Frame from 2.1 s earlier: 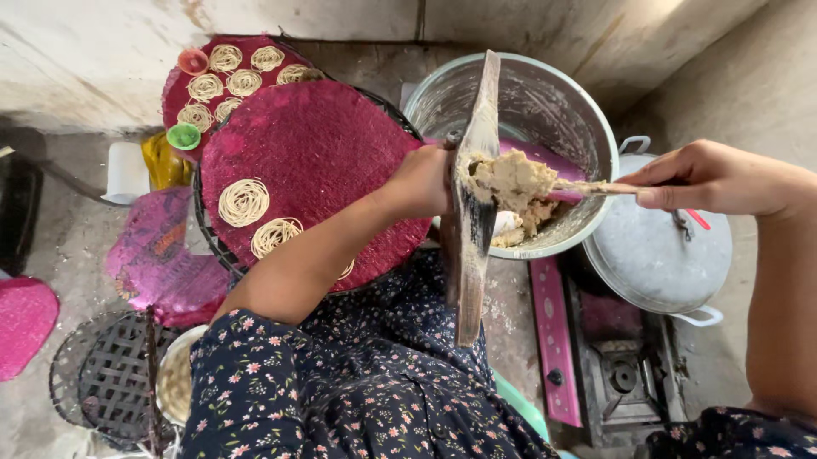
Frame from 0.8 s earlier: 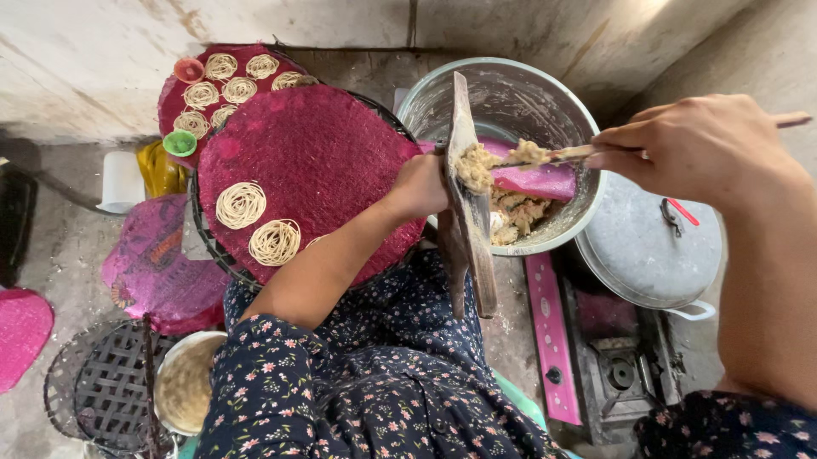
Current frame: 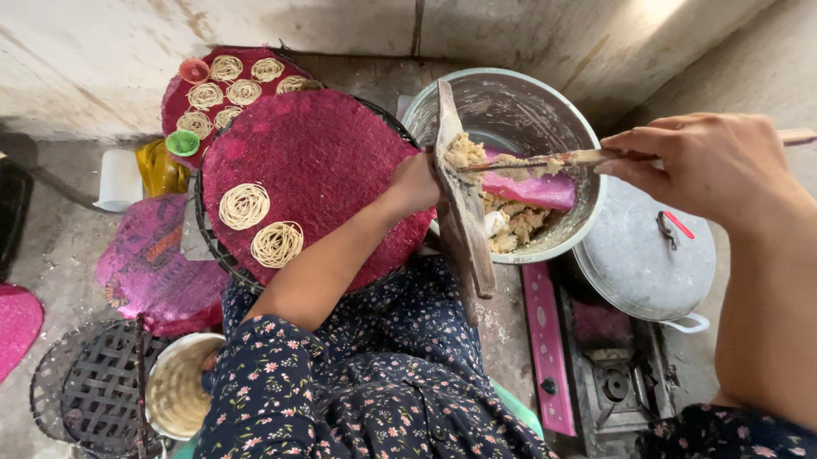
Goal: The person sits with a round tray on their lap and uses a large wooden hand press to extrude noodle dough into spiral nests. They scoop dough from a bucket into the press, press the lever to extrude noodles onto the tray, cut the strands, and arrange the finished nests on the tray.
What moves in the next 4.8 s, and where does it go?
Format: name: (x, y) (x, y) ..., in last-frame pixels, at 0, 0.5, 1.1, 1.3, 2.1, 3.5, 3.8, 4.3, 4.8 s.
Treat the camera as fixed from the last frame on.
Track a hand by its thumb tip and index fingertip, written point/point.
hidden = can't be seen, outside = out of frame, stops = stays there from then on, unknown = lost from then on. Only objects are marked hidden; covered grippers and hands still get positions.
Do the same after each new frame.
wooden press half with metal barrel: (458, 176) (469, 181) (467, 149) (468, 156) (448, 155) (348, 90) (412, 134) (467, 197) (199, 145)
wooden press half with plunger: (457, 236) (460, 238) (468, 211) (466, 220) (464, 239) (461, 191) (474, 157) (473, 111) (415, 202)
long wooden dough spatula: (619, 154) (581, 147) (532, 170) (556, 162) (530, 206) (533, 228) (523, 207) (540, 197) hidden
left hand: (451, 181)/(449, 168) (448, 189)/(450, 176) (461, 157)/(456, 140) (461, 162)/(453, 148) (458, 165)/(455, 148) (392, 112)/(398, 88) (447, 136)/(446, 107) (483, 184)/(478, 163) (281, 160)/(267, 120)
right hand: (607, 172)/(619, 144) (519, 173)/(514, 154) (545, 181)/(556, 172) (556, 171)/(574, 164) (543, 209)/(551, 203) (545, 240)/(549, 230) (542, 229)/(546, 224) (552, 214)/(551, 213) (552, 183)/(461, 194)

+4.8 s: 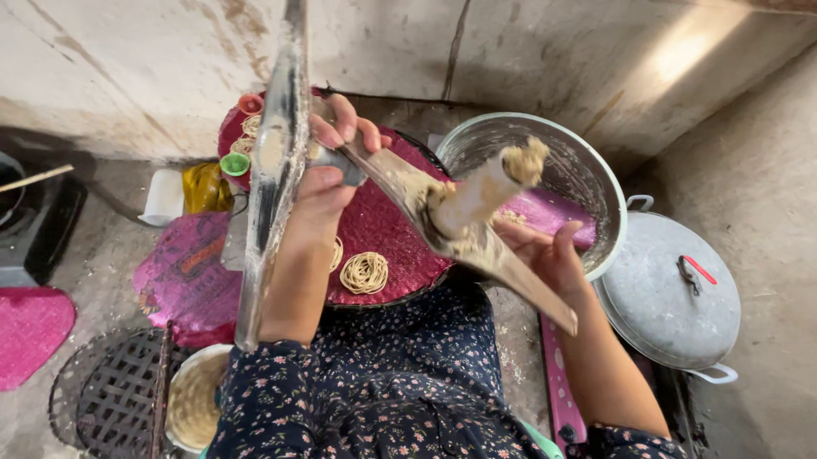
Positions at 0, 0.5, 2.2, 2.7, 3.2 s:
wooden press half with metal barrel: (277, 159) (380, 218) (454, 242) (451, 243) (438, 235)
wooden press half with plunger: (453, 223) (516, 197) (500, 227) (501, 231) (495, 233)
left hand: (340, 177)/(334, 143) (409, 248)/(411, 181) (383, 139)/(414, 151) (367, 137)/(393, 164) (344, 146)/(381, 172)
right hand: (577, 220)/(489, 227) (511, 247)/(521, 174) (549, 278)/(504, 264) (563, 302)/(528, 280) (561, 307)/(537, 289)

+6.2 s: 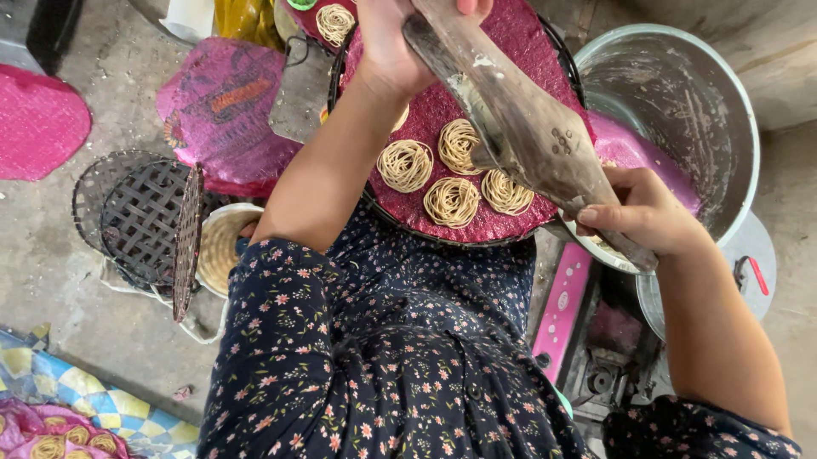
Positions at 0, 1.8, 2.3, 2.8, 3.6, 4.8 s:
wooden press half with metal barrel: (479, 121) (476, 66) (463, 48) (464, 87) (526, 48) (518, 176)
wooden press half with plunger: (543, 134) (513, 32) (506, 20) (499, 68) (574, 28) (712, 247)
right hand: (587, 218)/(574, 199) (566, 89)/(561, 95) (560, 84)/(569, 54) (553, 129)/(551, 112) (593, 104)/(577, 97) (732, 217)/(785, 172)

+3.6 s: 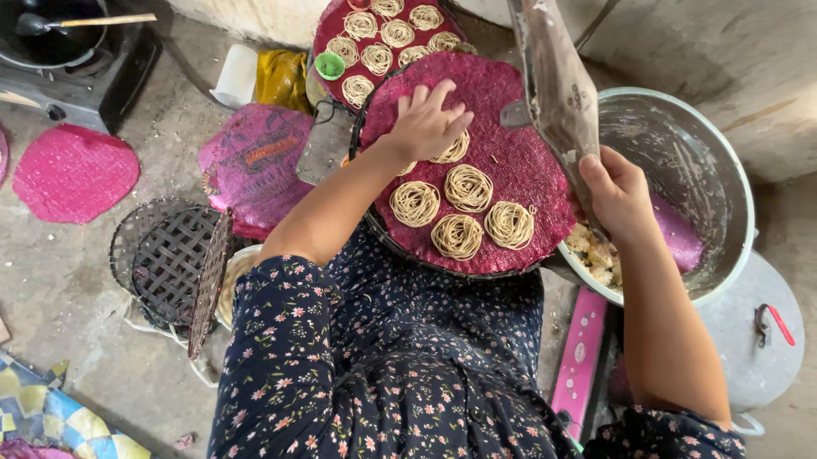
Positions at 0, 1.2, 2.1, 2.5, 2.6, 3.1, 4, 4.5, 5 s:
wooden press half with metal barrel: (523, 112) (521, 220) (386, 197) (404, 190) (419, 203) (478, 242) (480, 250) (489, 253) (496, 248)
wooden press half with plunger: (564, 96) (712, 288) (544, 217) (511, 241) (513, 259) (540, 274) (542, 277) (551, 282) (554, 280)
long wooden dough spatula: hidden hidden (621, 260) (679, 296) (648, 290) (613, 307) (587, 305) (605, 309) (609, 307)
left hand: (469, 115)/(454, 110) (508, 238)/(508, 218) (448, 204)/(442, 169) (457, 219)/(454, 182) (464, 227)/(467, 199) (496, 278)/(517, 237) (495, 271)/(513, 227) (504, 276)/(520, 231) (515, 279)/(530, 233)
right hand: (586, 158)/(572, 152) (726, 258)/(769, 215) (624, 275)/(621, 268) (657, 293)/(669, 298) (637, 288)/(650, 295) (605, 309)/(608, 308) (572, 299)/(570, 296) (595, 307)/(603, 315) (592, 306)/(586, 295)

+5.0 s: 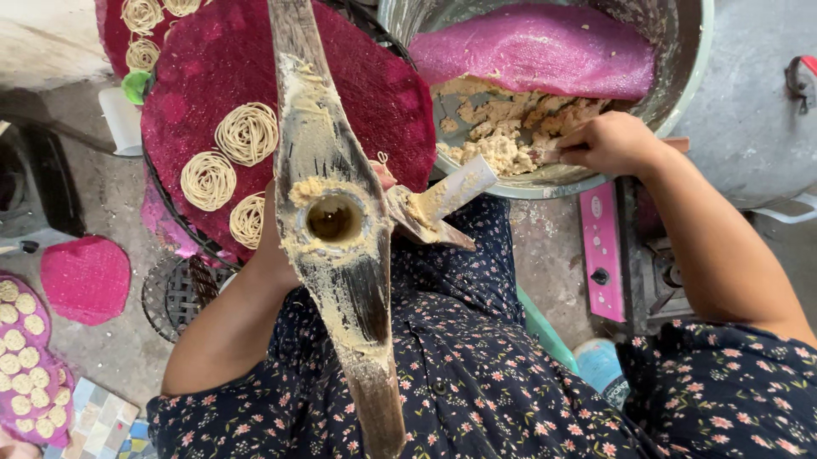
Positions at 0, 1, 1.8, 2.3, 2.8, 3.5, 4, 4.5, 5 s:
wooden press half with metal barrel: (333, 219) (513, 53) (489, 7) (497, 2) (490, 22) (500, 47) outside outside outside
wooden press half with plunger: (424, 214) (482, 140) (507, 111) (515, 116) (497, 123) (481, 137) (502, 105) (494, 109) (494, 118)
long wooden dough spatula: (594, 149) outside (652, 34) (644, 23) (640, 50) (698, 1) (582, 46) (585, 88) (611, 43)
left hand: (372, 240)/(373, 173) (484, 73)/(475, 56) (487, 25)/outside (495, 21)/outside (482, 29)/(472, 12) (482, 62)/(475, 46) (477, 2)/outside (463, 5)/outside (472, 2)/outside
right hand: (568, 161)/(559, 151) (629, 18)/outside (650, 38)/(675, 19) (630, 38)/(652, 20) (672, 66)/(679, 48) (569, 54)/(560, 33) (579, 53)/(605, 34) (583, 82)/(605, 62) (605, 51)/(620, 29)

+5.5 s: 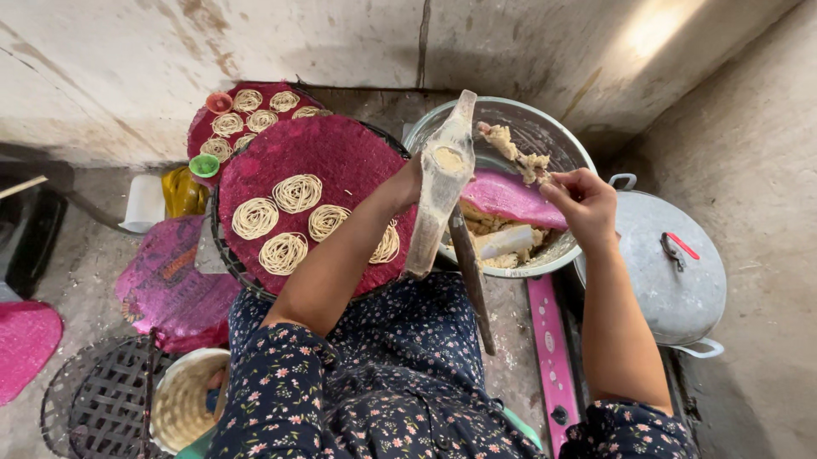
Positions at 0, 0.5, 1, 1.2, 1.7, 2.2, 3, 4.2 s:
wooden press half with metal barrel: (446, 168) (369, 128) (337, 115) (334, 112) (446, 176) (296, 177) outside (315, 246)
wooden press half with plunger: (467, 255) (450, 238) (445, 205) (453, 194) (483, 127) (364, 109) (154, 284) (430, 225)
long wooden dough spatula: (543, 179) (519, 204) (516, 235) (519, 236) (502, 213) (499, 222) (433, 263) (433, 263)
round black tray with magenta liner: (323, 212) (323, 212) (323, 212) (323, 212) (323, 212) (323, 212) (343, 210) (298, 214)
left hand: (460, 177)/(467, 164) (402, 161)/(413, 147) (369, 134)/(381, 116) (380, 131)/(388, 108) (465, 164)/(459, 142) (277, 152)/(283, 119) (45, 374)/(12, 355) (336, 264)/(332, 229)
right hand: (543, 192)/(551, 185) (536, 213)/(539, 200) (526, 246)/(535, 235) (533, 248)/(543, 237) (526, 225)/(532, 220) (536, 223)/(549, 202) (442, 262)/(435, 266) (415, 293)/(446, 210)

